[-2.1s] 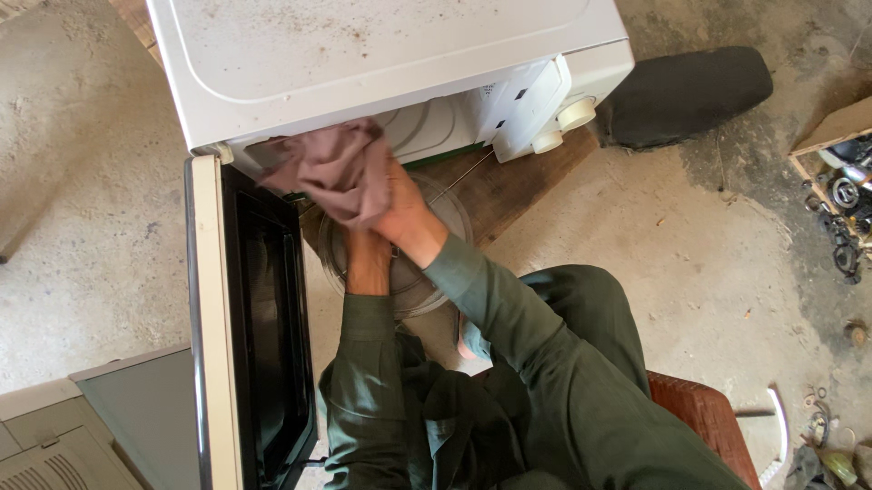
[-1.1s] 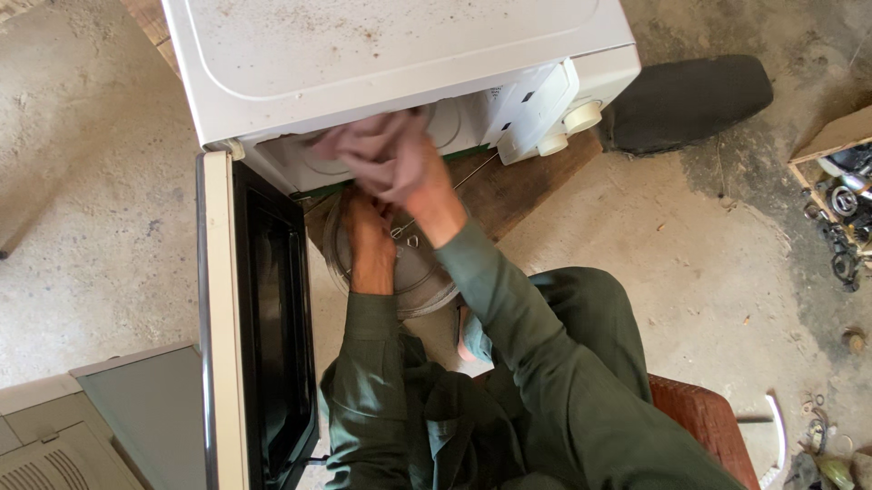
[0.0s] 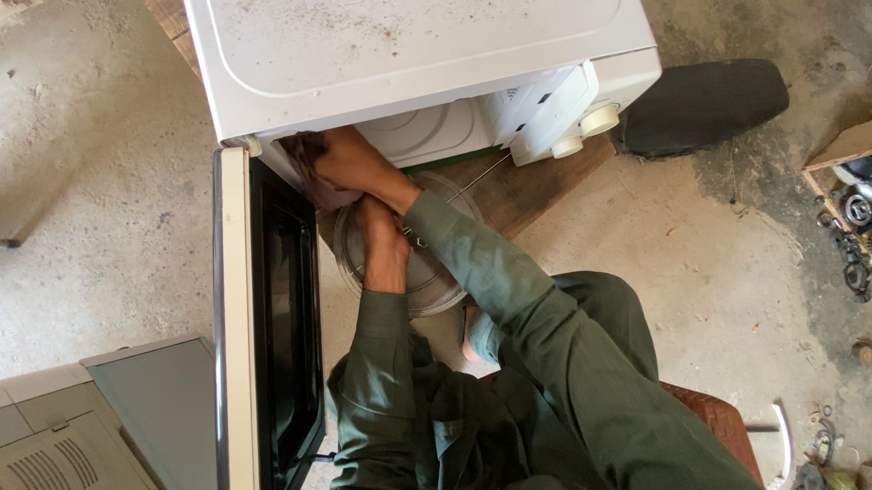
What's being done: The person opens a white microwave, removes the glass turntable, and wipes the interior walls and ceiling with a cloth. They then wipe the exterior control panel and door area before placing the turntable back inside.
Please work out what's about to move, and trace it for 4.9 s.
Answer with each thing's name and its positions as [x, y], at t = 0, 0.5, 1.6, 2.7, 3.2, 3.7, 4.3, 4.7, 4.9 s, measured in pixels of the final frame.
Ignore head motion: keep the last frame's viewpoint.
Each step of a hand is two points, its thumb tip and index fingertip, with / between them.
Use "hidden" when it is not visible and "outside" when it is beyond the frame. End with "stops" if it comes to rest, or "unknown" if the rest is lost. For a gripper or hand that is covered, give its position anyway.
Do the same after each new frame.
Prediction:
mauve cloth: [313, 170] [340, 161] [440, 152] [533, 106] [498, 109] [503, 105] [515, 110] hidden hidden
left hand: [375, 185]/[383, 178] [376, 183]/[388, 171] [428, 163]/[407, 131] [555, 95]/[549, 93] [527, 123]/[511, 116] [535, 114]/[517, 95] [510, 91]/[513, 100] [473, 49]/[474, 46] [462, 32]/[462, 29]
right hand: [320, 157]/[300, 133] [354, 155]/[344, 148] [663, 113]/[652, 106] [637, 116]/[617, 93] [639, 115]/[611, 94] [638, 117]/[609, 93] [634, 114]/[607, 93] [632, 117]/[613, 96] [632, 117]/[614, 95]

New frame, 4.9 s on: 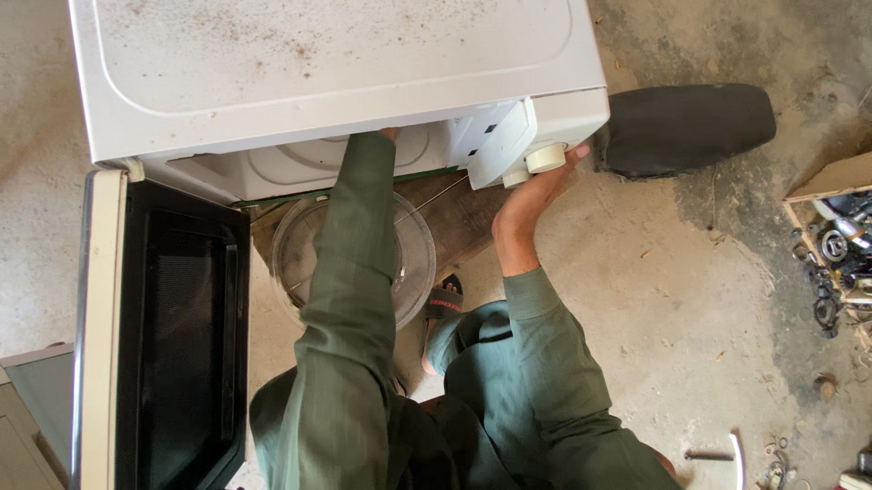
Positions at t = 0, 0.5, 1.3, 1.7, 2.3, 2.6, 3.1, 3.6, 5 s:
mauve cloth: hidden hidden [430, 139] [422, 146] hidden hidden hidden [413, 146] [377, 173]
left hand: [409, 43]/[410, 40] [411, 47]/[408, 35] [430, 153]/[424, 142] [426, 129]/[422, 120] [365, 47]/[360, 36] [380, 47]/[375, 35] [409, 120]/[408, 108] [398, 177]/[423, 165] [336, 208]/[346, 196]
right hand: [579, 157]/[570, 127] [578, 154]/[565, 125] [577, 153]/[560, 124] [578, 154]/[563, 124] [575, 150]/[565, 119] [572, 151]/[564, 122] [578, 151]/[556, 122] [578, 156]/[560, 126] [404, 190]/[375, 147]

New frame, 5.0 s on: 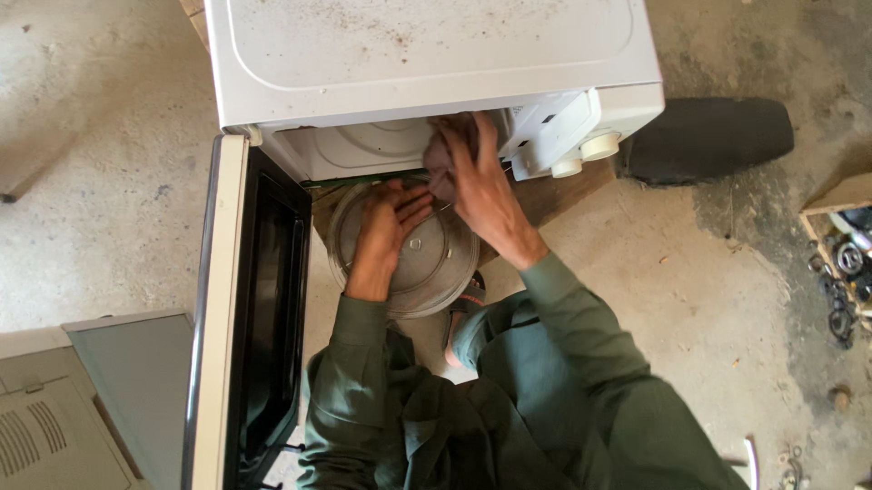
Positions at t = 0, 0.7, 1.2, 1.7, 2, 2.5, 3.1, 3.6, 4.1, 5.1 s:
mauve cloth: [444, 157] [353, 152] [388, 143] [418, 136] [372, 144] [389, 141] [408, 137] [330, 140] [321, 151] [389, 138]
right hand: [465, 174]/[448, 132] [356, 156]/[354, 144] [387, 90]/[391, 80] [417, 131]/[420, 124] [377, 155]/[373, 143] [378, 88]/[380, 78] [411, 136]/[412, 128] [328, 134]/[332, 111] [329, 151]/[316, 123] [403, 108]/[392, 106]

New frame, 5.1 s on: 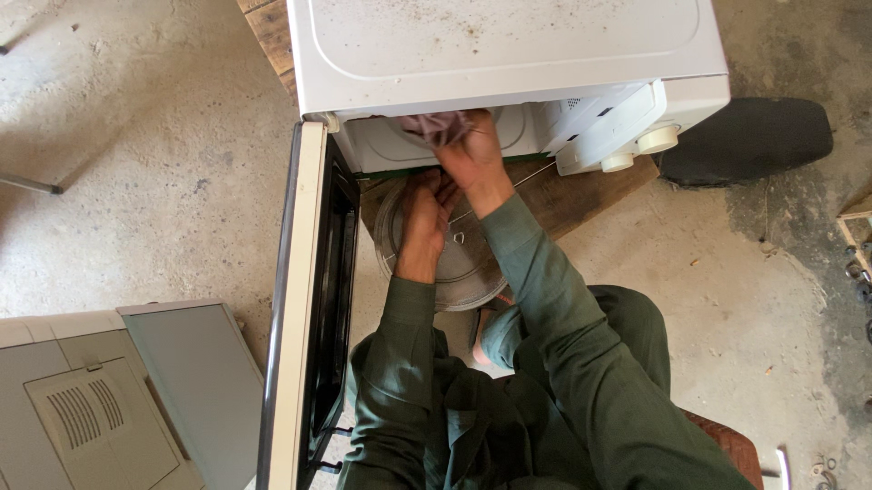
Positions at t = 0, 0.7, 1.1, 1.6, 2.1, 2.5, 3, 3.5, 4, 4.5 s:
mauve cloth: [439, 128] [540, 124] [487, 149] [458, 132] [424, 130] [397, 129] [393, 126] [424, 127] [454, 128] [492, 183]
left hand: [436, 178]/[440, 168] [432, 176]/[437, 171] [429, 178]/[435, 167] [432, 178]/[437, 169] [433, 177]/[438, 166] [435, 177]/[440, 166] [430, 175]/[436, 163] [432, 172]/[438, 166] [432, 168]/[440, 160] [480, 170]/[482, 152]
right hand: [455, 97]/[443, 96] [551, 113]/[539, 94] [506, 148]/[493, 125] [464, 139]/[461, 132] [390, 94]/[393, 89] [398, 111]/[401, 109] [393, 115]/[392, 107] [451, 58]/[448, 40] [466, 131]/[456, 103] [529, 188]/[523, 182]

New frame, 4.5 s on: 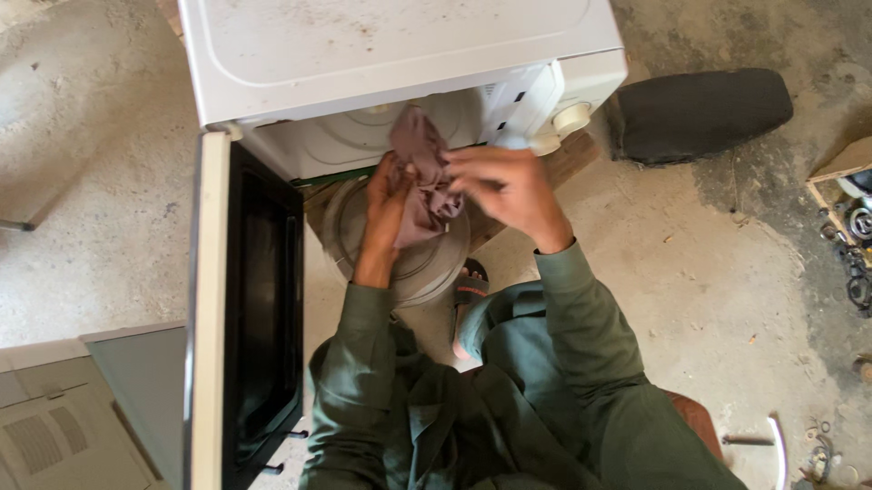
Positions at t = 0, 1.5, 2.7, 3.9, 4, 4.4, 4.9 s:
mauve cloth: [425, 177] [511, 116] [507, 123] [499, 136] [505, 131] [521, 97] [502, 134]
left hand: [413, 166]/[416, 148] [517, 125]/[512, 109] [517, 155]/[511, 119] [502, 156]/[504, 134] [505, 155]/[511, 127] [520, 120]/[530, 92] [506, 147]/[509, 124]
right hand: [459, 178]/[453, 173] [613, 101]/[587, 85] [607, 98]/[577, 82] [602, 105]/[575, 89] [605, 105]/[576, 91] [601, 101]/[560, 93] [604, 104]/[577, 86]

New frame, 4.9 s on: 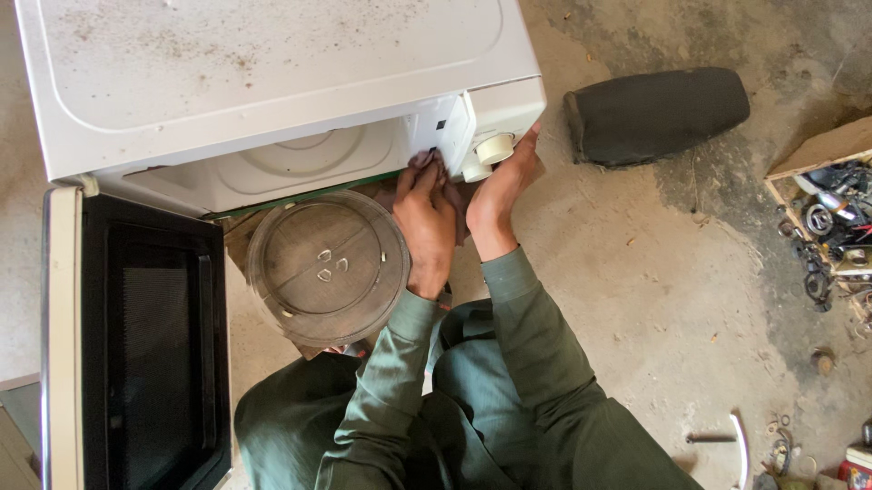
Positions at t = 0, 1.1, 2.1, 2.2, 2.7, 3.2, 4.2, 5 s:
mauve cloth: [428, 163] [434, 146] [460, 137] [462, 137] [457, 146] [442, 148] [444, 133] [408, 168]
left hand: [433, 177]/[435, 153] [450, 177]/[442, 154] [467, 143]/[459, 127] [467, 145]/[459, 127] [462, 156]/[454, 138] [462, 168]/[450, 148] [464, 133]/[464, 112] [378, 166]/[363, 143]
right hand: [536, 131]/[512, 109] [535, 126]/[498, 114] [476, 142]/[442, 131] [479, 139]/[444, 129] [470, 143]/[499, 114] [471, 158]/[500, 118] [534, 134]/[491, 116] [537, 129]/[521, 107]

